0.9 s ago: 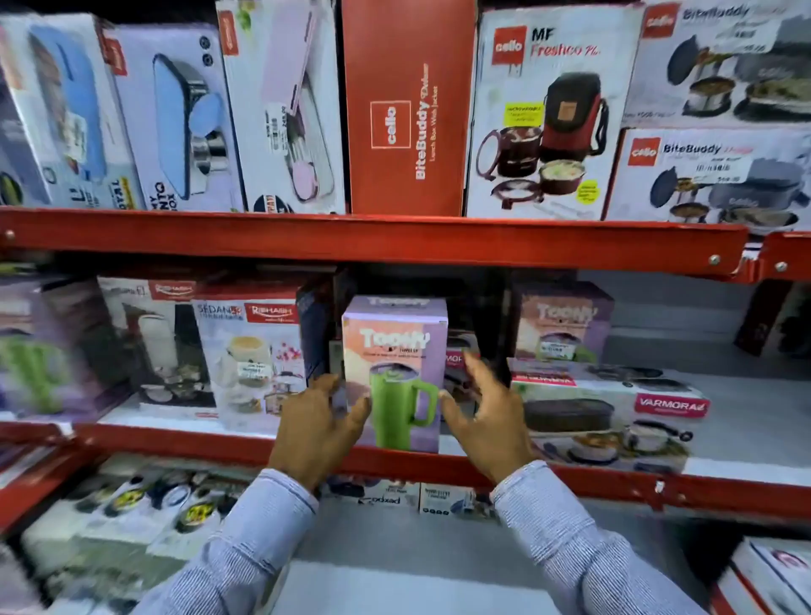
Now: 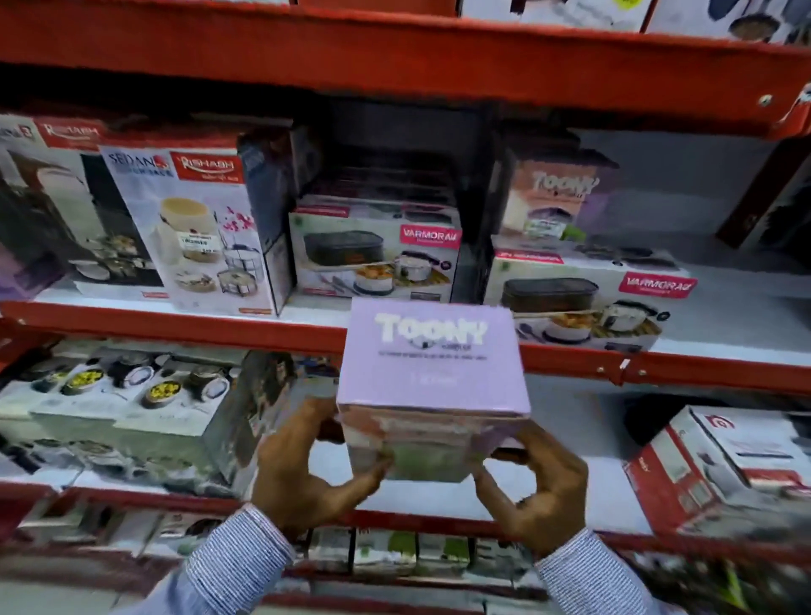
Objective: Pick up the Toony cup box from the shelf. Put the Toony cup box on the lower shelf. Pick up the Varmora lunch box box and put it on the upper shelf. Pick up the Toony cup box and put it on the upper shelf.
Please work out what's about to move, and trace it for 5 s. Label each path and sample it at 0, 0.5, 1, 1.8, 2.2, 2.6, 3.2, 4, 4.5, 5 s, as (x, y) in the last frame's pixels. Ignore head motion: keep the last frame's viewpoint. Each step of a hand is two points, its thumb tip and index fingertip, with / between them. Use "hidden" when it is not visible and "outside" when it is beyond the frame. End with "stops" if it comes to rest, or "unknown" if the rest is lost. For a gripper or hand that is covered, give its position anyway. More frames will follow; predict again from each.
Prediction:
purple Toony cup box: (431, 391) (420, 450) (426, 433) (426, 433) (426, 433) (426, 433) (426, 433) (426, 433) (420, 450) (458, 432)
white and pink Varmora lunch box carton: (585, 295) (585, 295) (585, 295) (589, 276) (545, 225) (403, 245) (372, 281) stops
left hand: (385, 454)/(355, 410) (400, 480)/(387, 448) (424, 429)/(401, 362) (515, 299)/(490, 261) (449, 252)/(424, 207) (317, 269)/(293, 240) (296, 304)/(278, 286) (274, 321)/(254, 293) (398, 484)/(382, 434) (437, 457)/(408, 403)
right hand: (480, 458)/(489, 426) (450, 476)/(456, 446) (519, 424)/(543, 374) (675, 314)/(681, 294) (665, 261)/(670, 235) (507, 282)/(514, 255) (463, 314)/(466, 289) (492, 341)/(490, 322) (452, 488)/(456, 441) (500, 450)/(508, 411)

